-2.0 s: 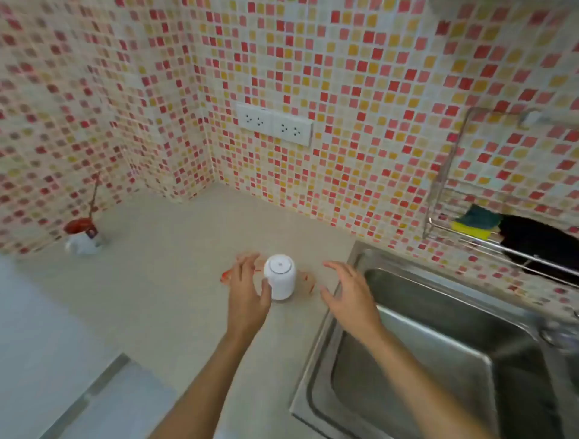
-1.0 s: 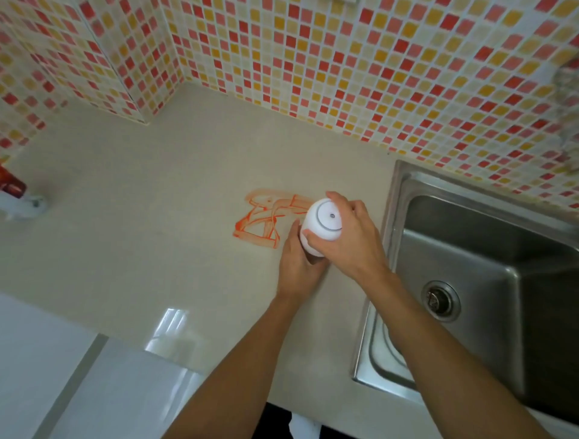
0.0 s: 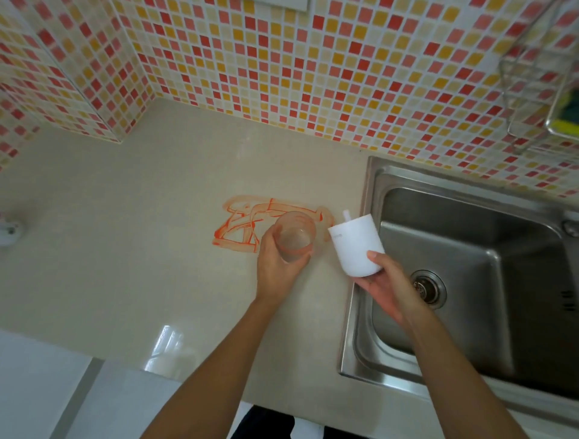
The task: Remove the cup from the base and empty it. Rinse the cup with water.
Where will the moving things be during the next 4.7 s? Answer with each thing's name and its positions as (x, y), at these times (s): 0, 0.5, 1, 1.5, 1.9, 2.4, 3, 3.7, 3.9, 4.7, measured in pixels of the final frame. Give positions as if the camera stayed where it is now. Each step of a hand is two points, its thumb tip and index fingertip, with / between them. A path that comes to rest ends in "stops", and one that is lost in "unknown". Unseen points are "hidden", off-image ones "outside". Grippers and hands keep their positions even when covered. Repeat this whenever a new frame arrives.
white cylindrical device housing: (356, 245) (324, 254) (317, 256) (326, 258) stops
clear plastic cup: (294, 236) (259, 237) (247, 230) (358, 193) (442, 311) (438, 318) (482, 288) outside outside outside
left hand: (313, 251)/(281, 223) (283, 249)/(247, 223) (272, 246)/(231, 222) (388, 219)/(336, 180) (451, 336)/(431, 291) (431, 332)/(444, 310) (478, 308)/(471, 274) outside outside outside
right hand: (367, 257)/(357, 247) (312, 283)/(333, 241) (312, 286)/(338, 237) (412, 322)/(427, 288) (492, 356)/(512, 332) (491, 358)/(511, 338) (544, 314)/(571, 302) outside outside outside

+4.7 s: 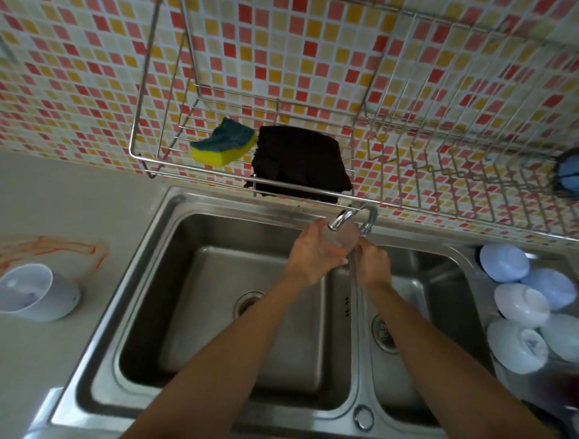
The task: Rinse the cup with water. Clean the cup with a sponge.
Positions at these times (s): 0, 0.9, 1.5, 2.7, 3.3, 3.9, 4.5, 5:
clear plastic cup: (339, 237) (322, 249) (319, 247) (262, 272) (250, 316) (238, 305) (180, 236) (149, 230)
yellow and green sponge: (223, 143) (223, 143) (223, 143) (223, 143) (223, 143) (223, 143) (217, 148) (221, 130)
left hand: (348, 261)/(327, 225) (332, 272)/(311, 231) (334, 267)/(305, 231) (269, 295)/(251, 264) (240, 335)/(247, 301) (242, 322)/(224, 286) (203, 256)/(150, 214) (171, 250)/(117, 208)
right hand: (356, 245)/(352, 242) (374, 243)/(369, 239) (341, 329)/(360, 315) (335, 331)/(361, 313) (334, 332)/(361, 314) (327, 336)/(351, 313) (229, 145)/(210, 132) (220, 134)/(205, 120)

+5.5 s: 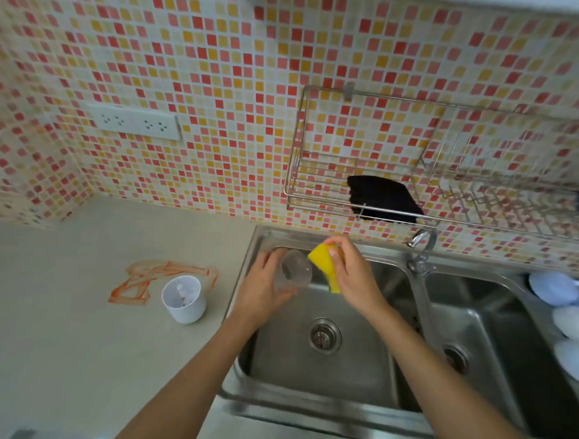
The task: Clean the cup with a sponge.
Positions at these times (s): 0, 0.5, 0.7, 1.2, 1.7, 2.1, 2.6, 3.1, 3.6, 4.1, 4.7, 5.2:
clear plastic cup: (293, 272) (286, 271) (289, 271) (290, 269) (296, 270) (299, 278) (300, 278) (299, 264) (292, 265) (297, 268) (302, 263) (298, 254)
yellow and green sponge: (325, 265) (301, 283) (310, 275) (310, 281) (308, 284) (311, 279) (310, 282) (308, 279) (299, 279) (302, 285) (310, 277) (297, 269)
left hand: (298, 291)/(287, 249) (284, 289)/(287, 251) (287, 293)/(295, 250) (289, 292)/(300, 253) (302, 298)/(299, 255) (297, 299)/(306, 262) (297, 300)/(309, 262) (295, 287)/(308, 249) (295, 285)/(295, 248) (297, 289)/(305, 253) (301, 283)/(311, 243) (292, 273)/(295, 236)
right hand: (329, 250)/(325, 241) (306, 297)/(293, 281) (321, 290)/(300, 275) (314, 294)/(304, 279) (308, 283)/(307, 280) (323, 283)/(310, 278) (326, 296)/(310, 280) (318, 279)/(310, 273) (312, 286)/(299, 277) (312, 287)/(299, 277) (319, 280)/(312, 276) (310, 279)/(298, 264)

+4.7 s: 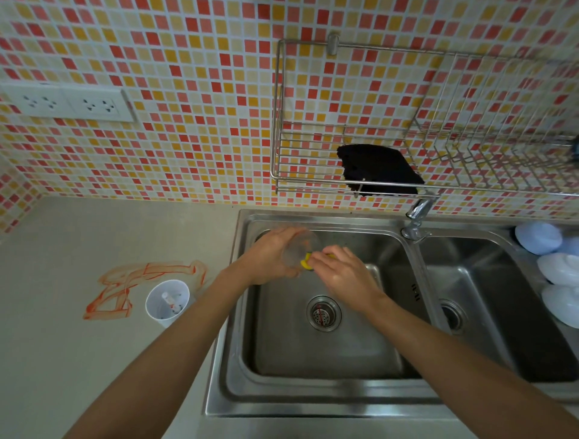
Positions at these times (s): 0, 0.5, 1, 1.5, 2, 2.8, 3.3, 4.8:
yellow and green sponge: (308, 262) (292, 255) (300, 259) (307, 249) (303, 250) (301, 265) stops
left hand: (301, 274)/(307, 228) (290, 263)/(289, 222) (295, 266)/(305, 230) (294, 265)/(299, 221) (303, 265)/(291, 218) (294, 282)/(298, 235) (297, 276)/(301, 229) (298, 280)/(301, 235)
right hand: (320, 266)/(313, 263) (311, 268)/(296, 253) (317, 275)/(300, 269) (326, 267)/(310, 250) (311, 254)/(307, 250) (320, 270)/(303, 262) (318, 264)/(310, 260) (320, 271)/(308, 264)

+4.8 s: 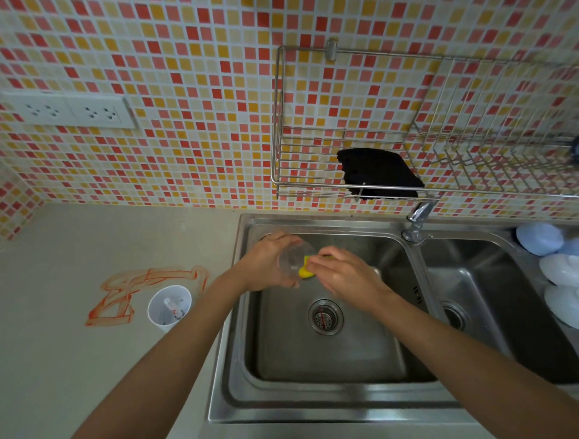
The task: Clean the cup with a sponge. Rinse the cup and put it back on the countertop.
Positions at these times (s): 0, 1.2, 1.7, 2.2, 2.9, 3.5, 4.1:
clear plastic cup: (297, 261) (291, 253) (293, 259) (293, 253) (309, 255) (317, 250) (326, 247)
yellow and green sponge: (307, 269) (292, 267) (302, 270) (301, 262) (354, 274) (352, 178) (329, 173)
left hand: (300, 285)/(303, 239) (295, 274)/(294, 233) (298, 282)/(298, 239) (298, 274)/(292, 231) (317, 278)/(307, 233) (330, 273)/(315, 227) (338, 273)/(322, 226)
right hand: (322, 276)/(310, 269) (307, 274)/(292, 264) (321, 276)/(308, 272) (321, 270)/(305, 259) (361, 274)/(355, 267) (351, 169)/(355, 166) (366, 146)/(364, 153)

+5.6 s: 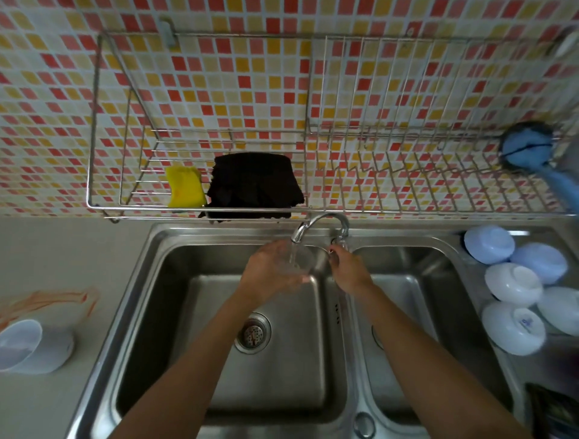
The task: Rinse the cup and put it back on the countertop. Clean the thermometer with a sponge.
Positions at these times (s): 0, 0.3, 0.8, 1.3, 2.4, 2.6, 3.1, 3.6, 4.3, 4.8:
clear plastic cup: (295, 260) (299, 264) (299, 278) (291, 259) (255, 308) (246, 350) (222, 373) (212, 361) outside outside
left hand: (311, 282)/(297, 247) (314, 288)/(306, 260) (312, 300)/(305, 270) (306, 280)/(291, 243) (269, 327)/(249, 292) (254, 371)/(244, 330) (205, 417)/(232, 377) (207, 404)/(237, 368) outside outside
right hand: (330, 257)/(324, 247) (332, 257)/(325, 248) (330, 257)/(326, 247) (335, 249)/(334, 249) (301, 335)/(318, 307) (279, 397)/(293, 359) (277, 399)/(294, 364) (278, 399)/(293, 362) (79, 386)/(119, 338) (3, 383)/(40, 328)

